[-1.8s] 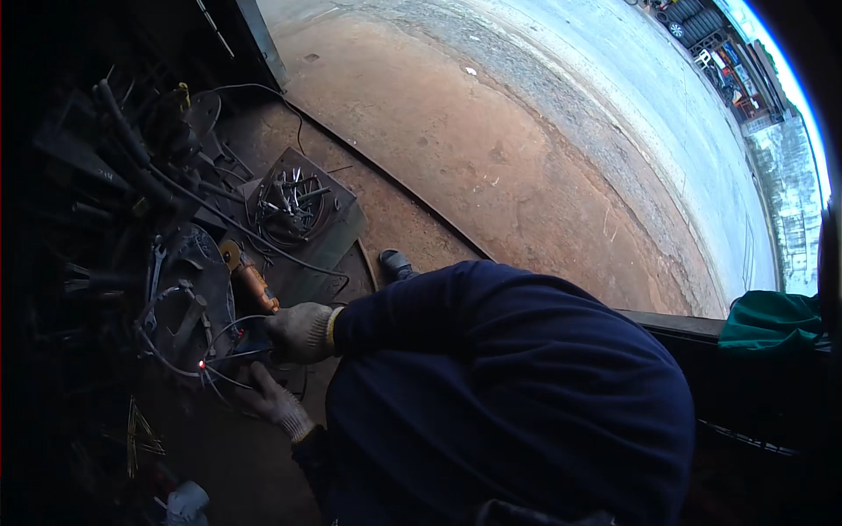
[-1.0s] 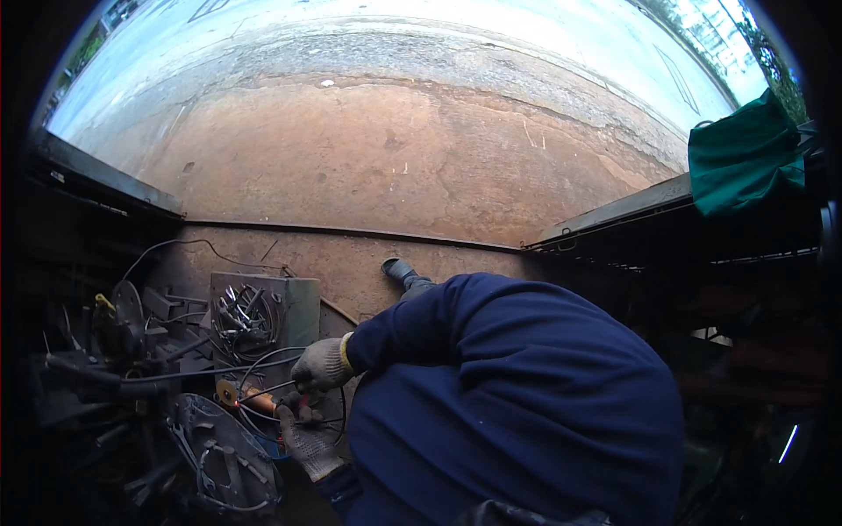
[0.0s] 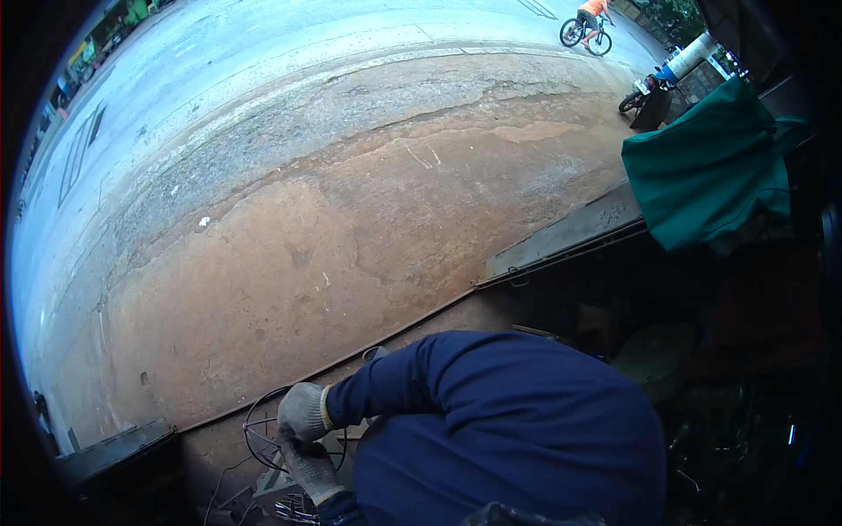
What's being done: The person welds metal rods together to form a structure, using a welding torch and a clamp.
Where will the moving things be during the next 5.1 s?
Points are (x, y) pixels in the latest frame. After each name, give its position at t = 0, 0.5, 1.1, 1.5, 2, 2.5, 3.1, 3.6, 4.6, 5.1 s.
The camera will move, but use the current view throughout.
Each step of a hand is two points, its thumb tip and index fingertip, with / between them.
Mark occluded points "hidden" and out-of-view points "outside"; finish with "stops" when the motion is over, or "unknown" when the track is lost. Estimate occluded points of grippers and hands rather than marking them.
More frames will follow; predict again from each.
dome-shaped welded metal rod frame: (283, 429) (279, 473) outside outside outside outside outside outside outside outside
left hand: (280, 434)/(289, 423) (283, 466)/(287, 456) outside/(340, 525) outside outside outside outside outside outside outside
right hand: (303, 435)/(298, 429) (289, 461)/(289, 454) (344, 520)/(320, 508) outside outside outside (367, 517)/(361, 512) outside outside outside

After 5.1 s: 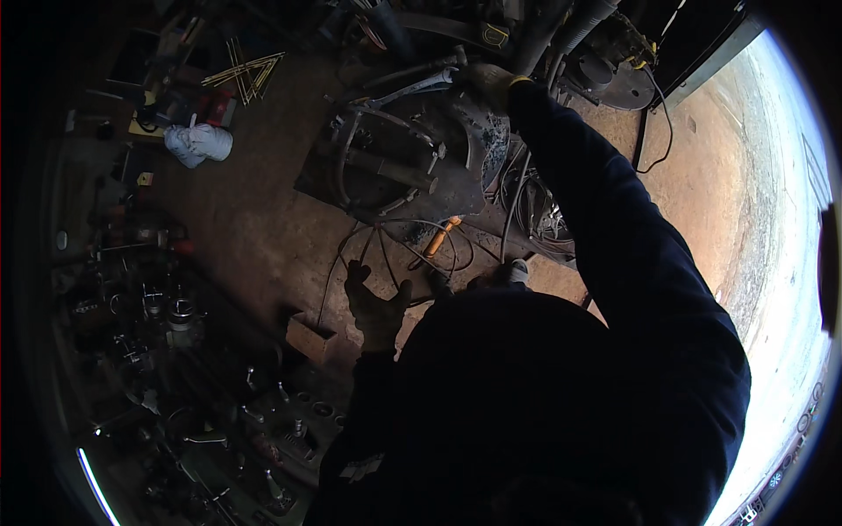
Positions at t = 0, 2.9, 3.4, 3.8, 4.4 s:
dome-shaped welded metal rod frame: (388, 250) (427, 254) stops
metal chipping hammer: hidden (491, 268) (482, 253) (469, 242) (455, 234)
left hand: (408, 284)/(354, 260) (429, 281)/(398, 240) (431, 277)/(406, 242) stops
right hand: (456, 87)/(452, 92) (475, 300)/(481, 304) (467, 289)/(477, 280) (463, 285)/(467, 264) (454, 263)/(463, 241)

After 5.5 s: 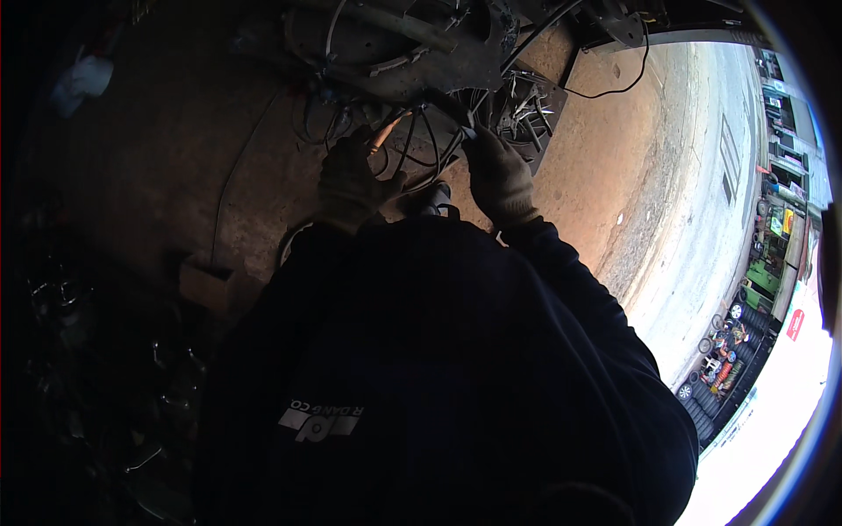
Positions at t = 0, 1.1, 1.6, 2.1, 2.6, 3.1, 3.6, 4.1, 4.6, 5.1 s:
metal chipping hammer: (460, 121) (453, 120) (463, 113) (477, 109) (483, 112) (541, 175) (524, 188) (524, 147) (477, 113) (481, 121)
right hand: (471, 152)/(467, 125) (460, 155)/(462, 149) (462, 154)/(464, 146) (464, 152)/(469, 144) (472, 151)/(473, 147) (522, 194)/(521, 192) (514, 207)/(509, 211) (511, 166)/(499, 152) (460, 157)/(462, 135) (462, 147)/(461, 132)

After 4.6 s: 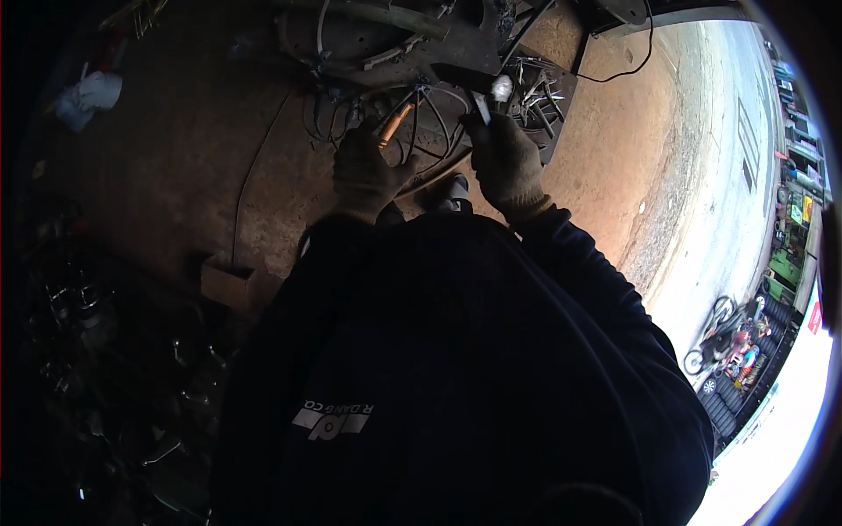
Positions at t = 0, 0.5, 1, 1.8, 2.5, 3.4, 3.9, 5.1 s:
metal chipping hammer: (479, 99) (484, 107) (455, 103) (463, 84) (455, 82) (470, 92) (481, 92) (485, 95)
right hand: (465, 145)/(466, 122) (466, 134)/(465, 119) (468, 137)/(461, 119) (464, 118)/(452, 106) (463, 113)/(458, 101) (471, 136)/(464, 121) (476, 142)/(466, 125) (474, 132)/(485, 129)

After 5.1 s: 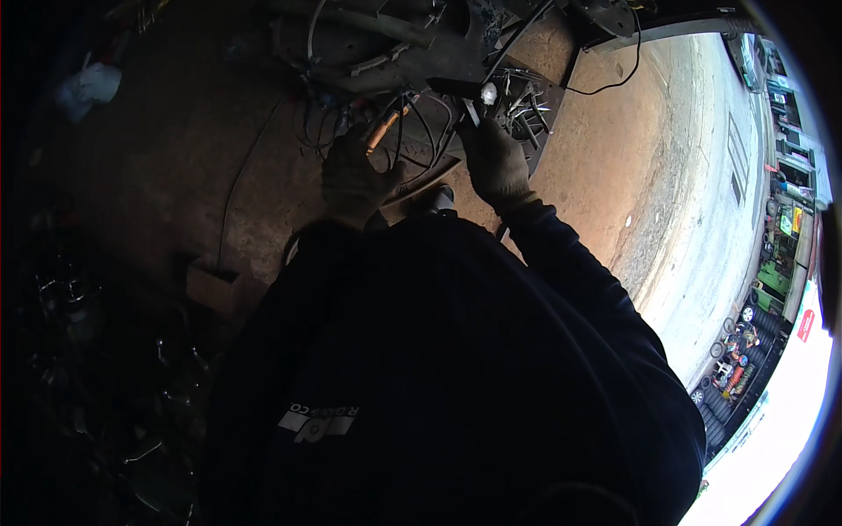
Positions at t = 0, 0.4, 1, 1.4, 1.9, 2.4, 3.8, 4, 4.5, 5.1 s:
dome-shaped welded metal rod frame: (397, 129) (404, 136) (425, 132) (430, 125) (423, 124) (389, 128) (392, 135) (394, 133) (392, 130) (387, 137)
metal chipping hammer: (468, 103) (543, 142) (521, 153) (518, 154) (515, 155) (492, 130) (401, 132) (436, 96) (480, 74) (502, 19)
left hand: (399, 166)/(364, 129) (406, 181)/(357, 128) (415, 179)/(371, 122) (415, 184)/(379, 109) (414, 193)/(369, 113) (391, 172)/(352, 116) (393, 174)/(360, 116) (401, 172)/(362, 114) (397, 174)/(359, 117) (382, 176)/(334, 122)
right hand: (457, 138)/(468, 136) (515, 184)/(515, 162) (508, 171)/(497, 180) (503, 173)/(495, 187) (500, 177)/(494, 189) (483, 161)/(480, 158) (441, 153)/(435, 137) (461, 133)/(455, 121) (486, 104)/(480, 98) (494, 40)/(494, 36)

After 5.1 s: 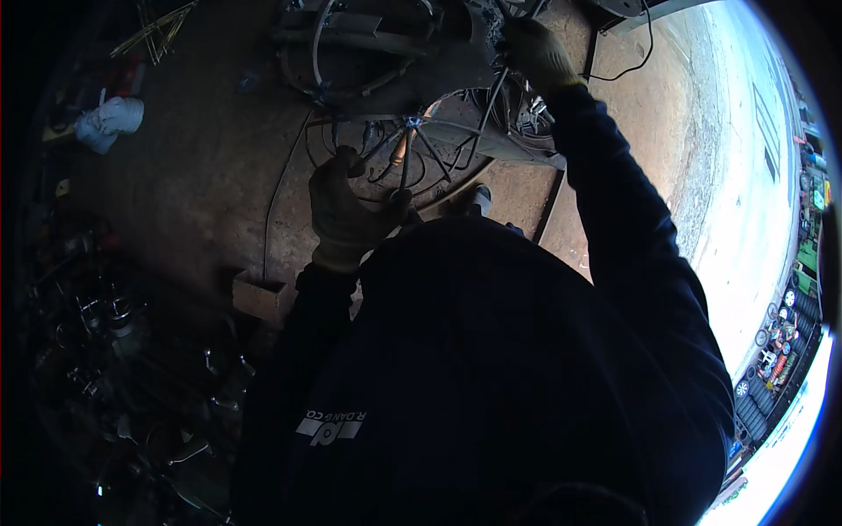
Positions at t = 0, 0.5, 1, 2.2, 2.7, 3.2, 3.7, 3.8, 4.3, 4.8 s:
dome-shaped welded metal rod frame: (401, 155) (390, 137) (397, 126) (404, 150) (418, 141) (414, 146) (409, 147) stops
welding electrode holder with cable: hidden hidden hidden outside hidden (711, 3) (579, 156) (554, 147) (539, 153) (539, 176)
left hand: (402, 193)/(347, 148) (399, 188)/(338, 137) (404, 174)/(343, 122) (418, 176)/(368, 141) (418, 175)/(366, 138) (412, 174)/(363, 138) (419, 184)/(373, 131) (419, 185)/(373, 131) (389, 162)/(387, 149) (383, 162)/(380, 160)
right hand: (497, 39)/(496, 34) outside (483, 95)/(501, 64) (605, 9)/(611, 6) outside (706, 3)/outside (527, 178)/(526, 160) (498, 173)/(500, 158) (511, 188)/(521, 164) (520, 215)/(532, 192)

